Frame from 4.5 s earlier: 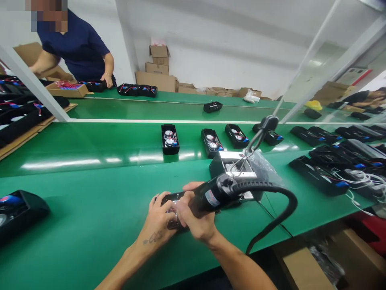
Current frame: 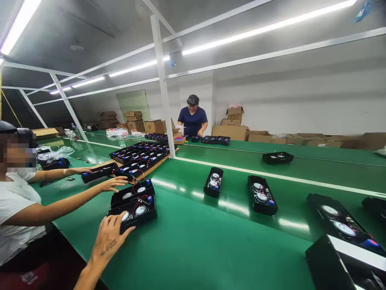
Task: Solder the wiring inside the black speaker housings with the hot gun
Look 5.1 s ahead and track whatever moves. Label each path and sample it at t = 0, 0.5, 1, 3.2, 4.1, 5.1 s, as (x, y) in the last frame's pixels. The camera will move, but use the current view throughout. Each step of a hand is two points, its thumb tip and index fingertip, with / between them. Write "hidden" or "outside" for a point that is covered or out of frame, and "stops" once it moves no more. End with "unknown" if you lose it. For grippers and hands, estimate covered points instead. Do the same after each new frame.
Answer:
black speaker housing: (133, 213) (171, 240) (245, 274) (256, 266) (255, 266) (260, 267)
left hand: (132, 223)/(129, 214) (205, 272)/(198, 235) outside/(262, 282) outside (241, 271)/(230, 255) (239, 279)/(232, 262)

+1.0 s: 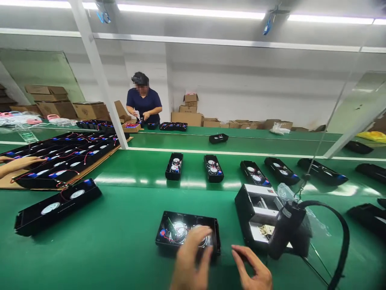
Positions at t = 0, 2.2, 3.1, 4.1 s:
black speaker housing: (188, 233) (203, 237) (199, 222) (203, 222)
left hand: (203, 248)/(207, 231) (192, 255)/(195, 254) (194, 231)/(186, 223) (194, 237)/(188, 228)
right hand: (232, 253)/(230, 250) (210, 255)/(202, 252) (200, 226)/(196, 222) (199, 235)/(195, 228)

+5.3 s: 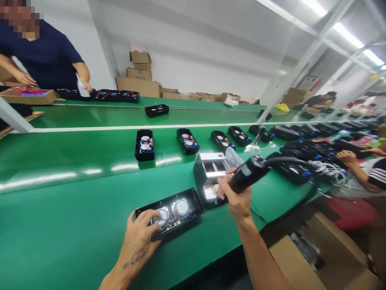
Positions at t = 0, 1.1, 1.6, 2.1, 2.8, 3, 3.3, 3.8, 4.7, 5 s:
black corded electric screwdriver (hot gun): (244, 176) (189, 202) (189, 203) (199, 187) (212, 168) (197, 167) (199, 171) (202, 173) (245, 176) (202, 199)
left hand: (154, 234)/(159, 234) (161, 230)/(167, 230) (162, 230)/(167, 230) (160, 233)/(163, 234) (155, 232)/(160, 232) (155, 232)/(160, 231) (155, 232)/(160, 231) (156, 233)/(160, 232) (155, 232)/(158, 232) (160, 232)/(164, 232)
right hand: (218, 179)/(226, 174) (147, 221)/(159, 205) (149, 221)/(158, 204) unknown

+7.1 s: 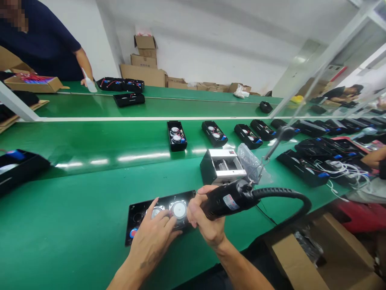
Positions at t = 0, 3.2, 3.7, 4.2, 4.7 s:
black corded electric screwdriver (hot gun): (224, 201) (246, 186) stops
black speaker housing: (163, 217) (134, 142) stops
black speaker housing: (19, 168) (149, 233) (165, 224) (155, 237) (155, 236)
left hand: (179, 227)/(175, 227) (138, 243)/(147, 235) (141, 212)/(147, 206) (148, 242)/(143, 220) (147, 225)/(154, 224)
right hand: (193, 203)/(200, 194) (172, 206)/(156, 201) (176, 245)/(172, 241) (170, 225)/(165, 231) (175, 225)/(167, 231)

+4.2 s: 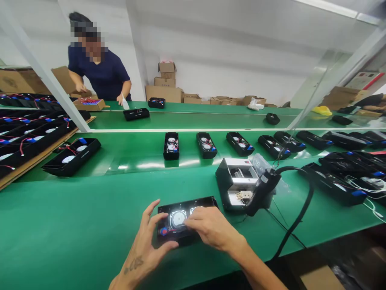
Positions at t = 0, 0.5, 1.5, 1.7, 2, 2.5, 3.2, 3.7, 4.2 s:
black speaker housing: (187, 220) (189, 218) (190, 217) (190, 216) (191, 216) (191, 217) (187, 207) stops
left hand: (171, 236)/(167, 216) (171, 221)/(176, 222) (175, 235)/(183, 229) (177, 234)/(183, 228) (177, 235)/(183, 227) (178, 236)/(183, 231) (180, 221)/(175, 211) stops
right hand: (190, 223)/(186, 229) (195, 224)/(188, 229) (191, 228)/(188, 238) (193, 227)/(188, 236) (194, 227)/(185, 231) (194, 229)/(187, 236) (185, 218)/(183, 210) stops

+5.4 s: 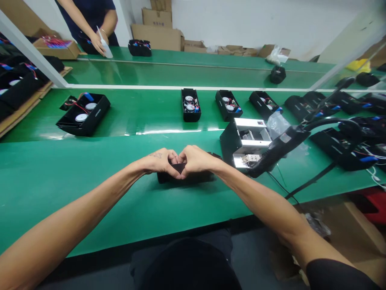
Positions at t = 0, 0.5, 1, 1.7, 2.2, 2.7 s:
black corded electric screwdriver (hot gun): (277, 151) (277, 151) (288, 154) (304, 161) (259, 163) hidden
black speaker housing: (188, 168) (191, 176) (185, 182) (191, 180) stops
left hand: (182, 179)/(173, 172) (177, 192)/(175, 188) (169, 190)/(172, 191) (178, 189)/(180, 191) stops
right hand: (182, 178)/(185, 171) (222, 162)/(230, 152) (269, 152)/(274, 152) (250, 160)/(262, 150) (217, 168)/(226, 161) unknown

